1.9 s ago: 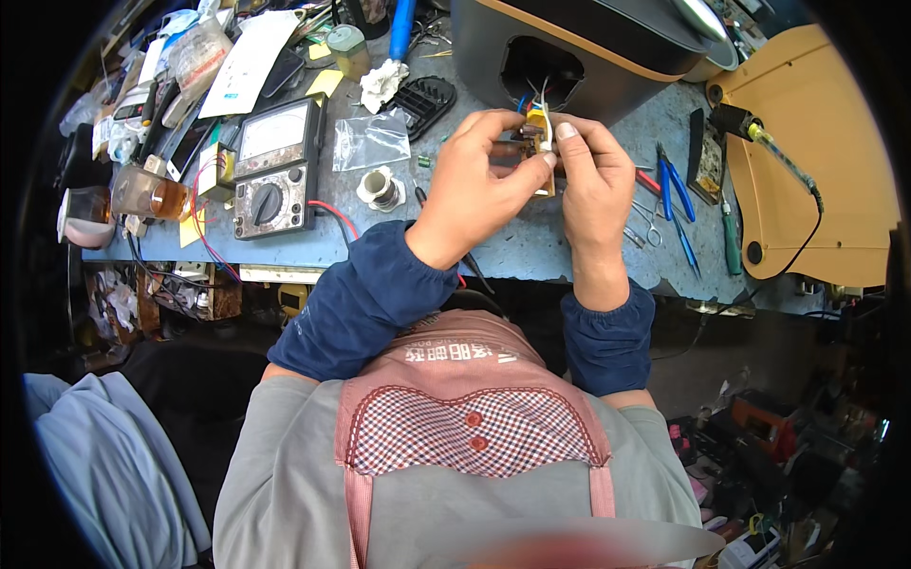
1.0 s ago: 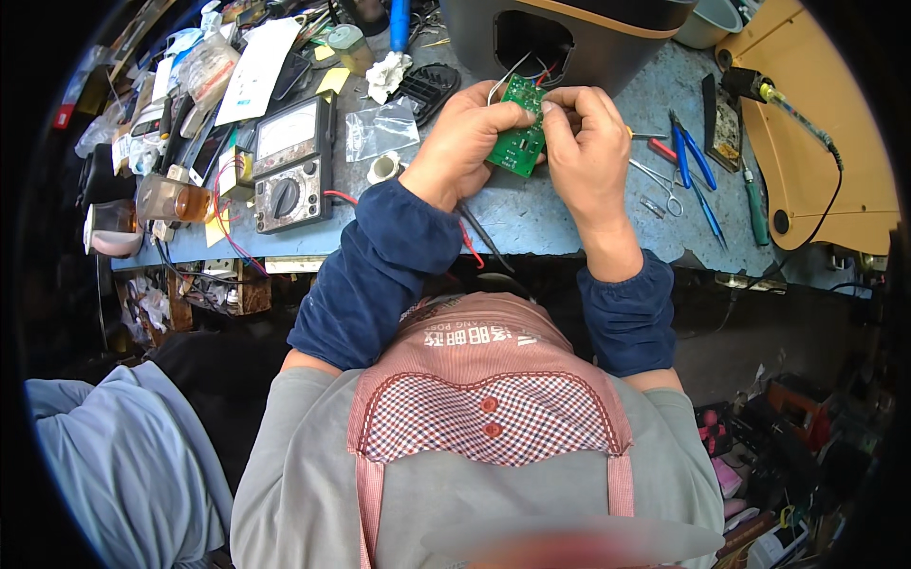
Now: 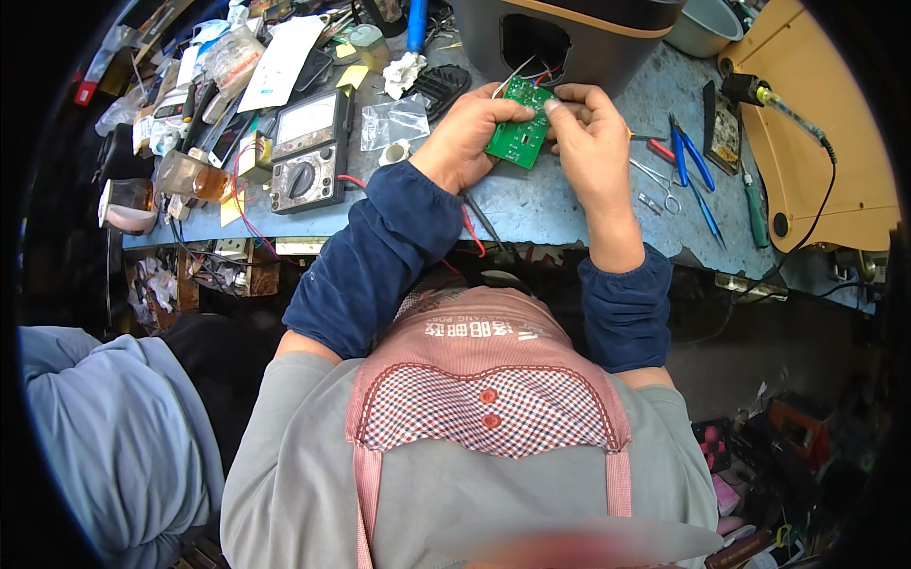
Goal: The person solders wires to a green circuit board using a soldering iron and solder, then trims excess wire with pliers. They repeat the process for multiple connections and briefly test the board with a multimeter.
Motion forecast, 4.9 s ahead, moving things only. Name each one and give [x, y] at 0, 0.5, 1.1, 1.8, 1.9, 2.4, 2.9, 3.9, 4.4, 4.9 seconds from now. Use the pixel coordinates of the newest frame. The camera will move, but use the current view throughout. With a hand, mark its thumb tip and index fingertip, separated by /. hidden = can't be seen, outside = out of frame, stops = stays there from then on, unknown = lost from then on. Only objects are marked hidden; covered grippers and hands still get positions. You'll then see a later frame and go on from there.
soldering iron with clear handle: [780, 108] [780, 108] [780, 108] [780, 108] [780, 108] [780, 108] [780, 108] [613, 180] [592, 163] [596, 156]
short piece of solder wire: hidden hidden hidden hidden hidden [467, 181] [515, 108] [509, 110] [509, 101] [514, 101]
left hand: [529, 110]/[536, 95] [459, 119]/[454, 90] [449, 231]/[453, 212] [444, 240]/[448, 219] [433, 244]/[432, 233] [455, 185]/[461, 169] [515, 111]/[504, 106] [502, 113]/[502, 111] stops
right hand: [553, 104]/[556, 96] [561, 108]/[562, 92] [482, 245]/[492, 203] [474, 244]/[473, 211] [478, 245]/[474, 216] [481, 194]/[487, 173] [645, 141]/[649, 127] [636, 216]/[676, 218] [610, 193]/[651, 196] [620, 174]/[658, 187]

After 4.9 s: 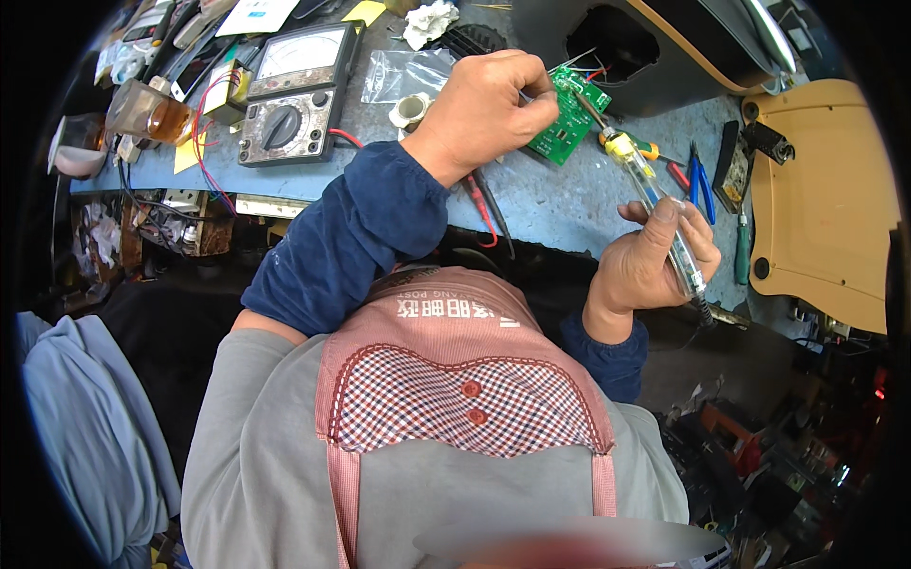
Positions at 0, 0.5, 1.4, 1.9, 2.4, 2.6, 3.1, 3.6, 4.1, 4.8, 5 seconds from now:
soldering iron with clear handle: [643, 181] [644, 180] [731, 227] [651, 159] [664, 172] [732, 272] [664, 205] [649, 190] stops
short piece of solder wire: [559, 88] [560, 88] [545, 101] [558, 98] [558, 96] [560, 94] [564, 95] stops
right hand: [657, 203]/[687, 225] [659, 202]/[686, 225] [649, 190]/[695, 210] [560, 134]/[619, 132] [580, 173]/[603, 169] [660, 347]/[731, 304] [670, 231]/[685, 223] [661, 218]/[671, 206] stops

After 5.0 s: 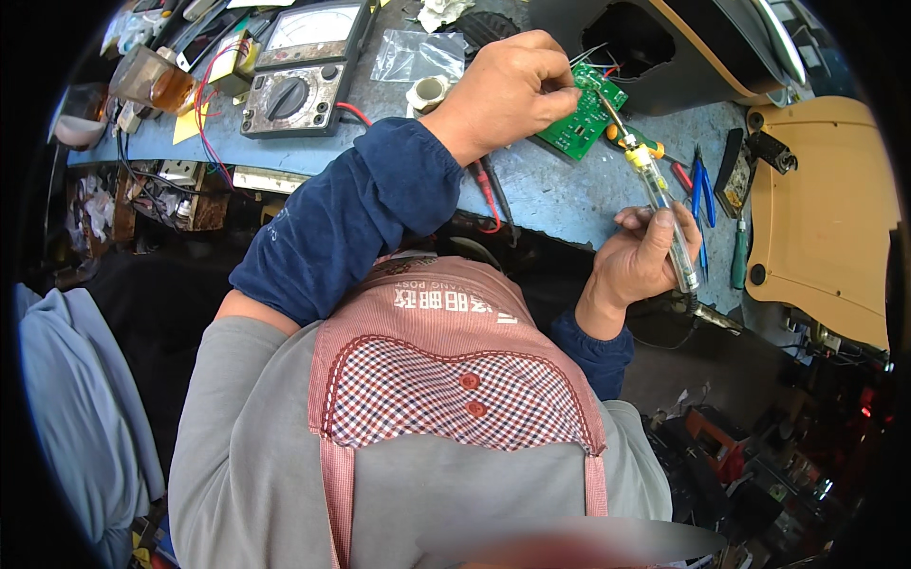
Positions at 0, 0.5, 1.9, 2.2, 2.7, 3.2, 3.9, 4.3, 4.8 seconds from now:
green circuit board: [584, 114] [584, 114] [577, 102] [571, 100] [577, 112] stops
soldering iron with clear handle: [653, 185] [651, 186] [805, 191] stops
blue-handled cutting pliers: [702, 184] [702, 184] [706, 168] [699, 199] [597, 145] [593, 142] [594, 144] [592, 144] [615, 151]
left hand: [570, 92]/[560, 86] [566, 94]/[559, 89] [568, 91]/[556, 36] [583, 104]/[581, 69] [584, 119]/[586, 98] [586, 122]/[587, 102] [584, 119]/[588, 93] [583, 119]/[586, 98] [579, 117]/[579, 83]
right hand: [665, 213]/[675, 205] [663, 216]/[673, 208] [699, 165]/[707, 177] [675, 180]/[694, 182] [576, 157]/[618, 131] [580, 156]/[615, 130] [594, 161]/[624, 124] [590, 159]/[621, 124] [602, 160]/[639, 135]

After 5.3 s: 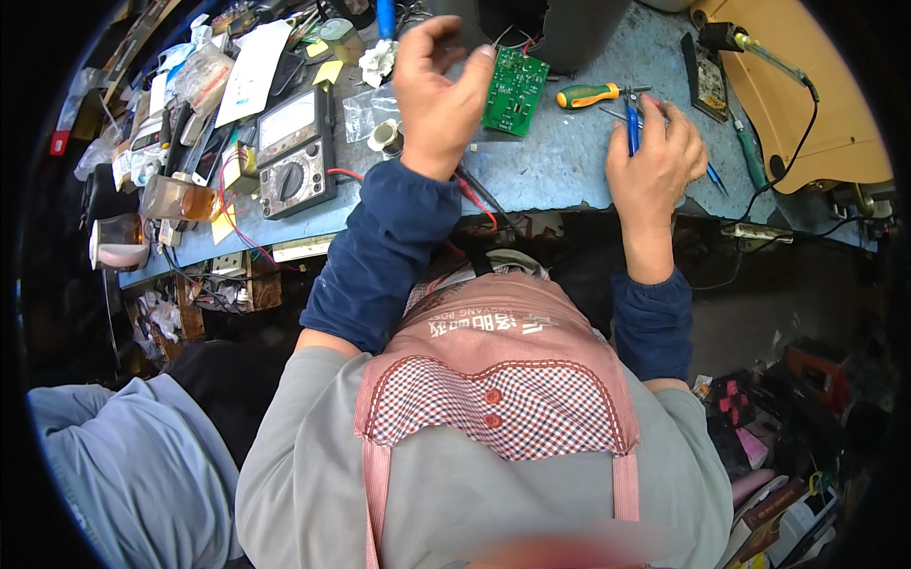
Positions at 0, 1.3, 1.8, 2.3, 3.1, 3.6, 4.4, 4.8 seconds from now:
soldering iron with clear handle: [764, 54] [764, 54] [789, 130] [634, 119] [611, 141] [607, 136] [618, 120] [616, 119]
black multimeter probe: [477, 189] [453, 142] [432, 103] [488, 91] [479, 97] stops
left hand: [488, 49]/[457, 20] [462, 151]/[460, 124] [462, 99]/[458, 69] [510, 86]/[499, 73] stops
right hand: [625, 124]/[645, 102] [773, 71]/[793, 86] [797, 129]/[803, 128] [630, 135]/[653, 122] [596, 153]/[620, 140] [596, 151]/[617, 136] [608, 131]/[635, 120] [605, 131]/[635, 120]

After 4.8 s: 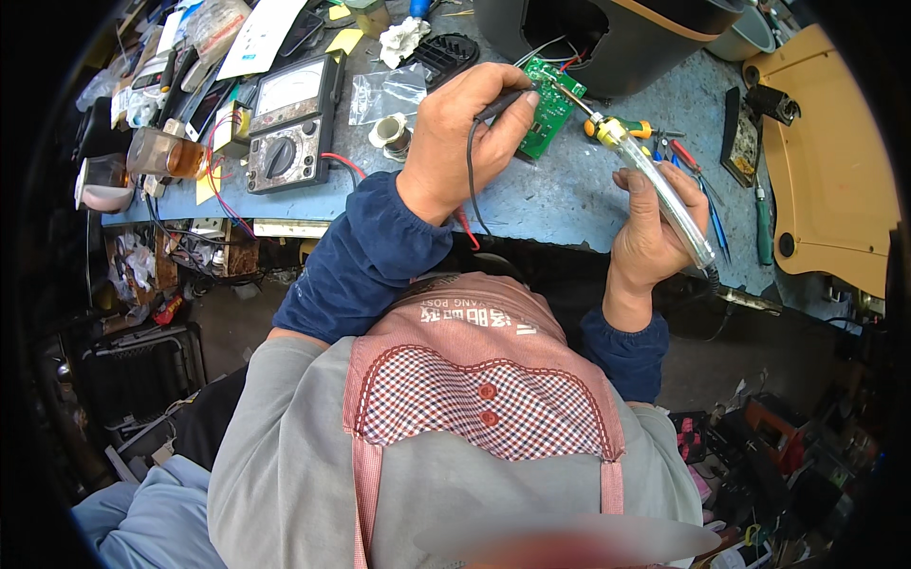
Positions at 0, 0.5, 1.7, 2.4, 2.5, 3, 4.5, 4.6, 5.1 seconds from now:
soldering iron with clear handle: [641, 162] [640, 163] [642, 162] [662, 176] [663, 176] [709, 196] [818, 136] stops
black multimeter probe: [501, 102] [517, 98] [508, 87] [491, 88] [479, 88] [470, 145] [463, 165] stops
left hand: [531, 99]/[524, 85] [543, 100]/[534, 82] [540, 94]/[532, 74] [529, 85]/[522, 64] [521, 82]/[513, 62] [461, 169]/[481, 146] [441, 168]/[455, 148] [439, 168]/[452, 148] [507, 123]/[486, 80]
right hand: [626, 173]/[660, 169] [632, 173]/[656, 169] [637, 174]/[661, 168] [660, 190]/[684, 184] [667, 191]/[688, 185] [724, 201]/[723, 197] [798, 105]/[797, 114] [777, 104]/[776, 104] [590, 105]/[593, 100]

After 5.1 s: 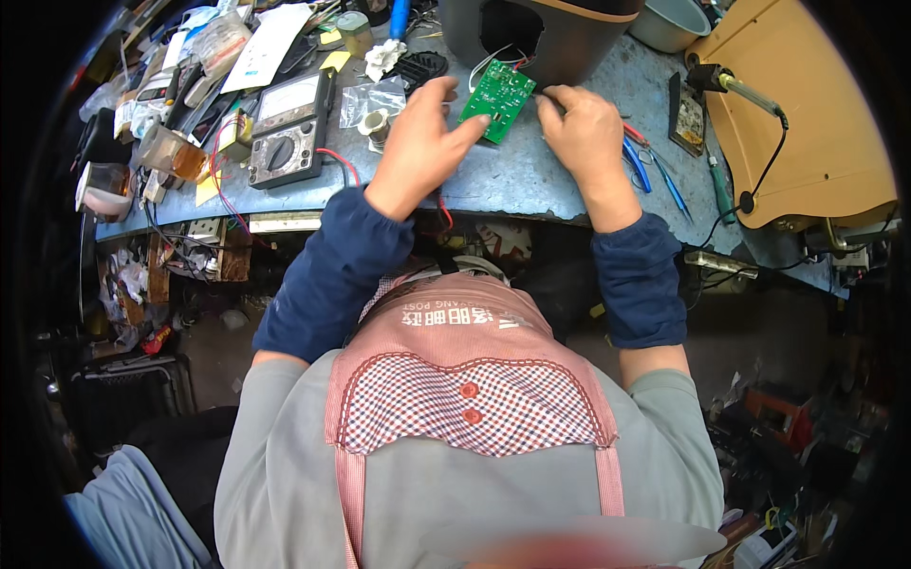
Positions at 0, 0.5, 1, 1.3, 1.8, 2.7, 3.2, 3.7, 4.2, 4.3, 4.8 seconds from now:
green circuit board: [497, 100] [498, 81] [512, 104] [511, 107] [500, 87] stops
left hand: [474, 120]/[455, 87] [477, 102]/[488, 84] [529, 107]/[511, 100] [533, 114]/[488, 73] [521, 120]/[477, 70] [525, 112]/[482, 69] stops
right hand: [544, 101]/[547, 97] [537, 115]/[540, 106] [542, 114]/[543, 111] [545, 112]/[543, 102] [544, 89]/[541, 81] [536, 90]/[536, 78] [531, 88]/[532, 76] stops

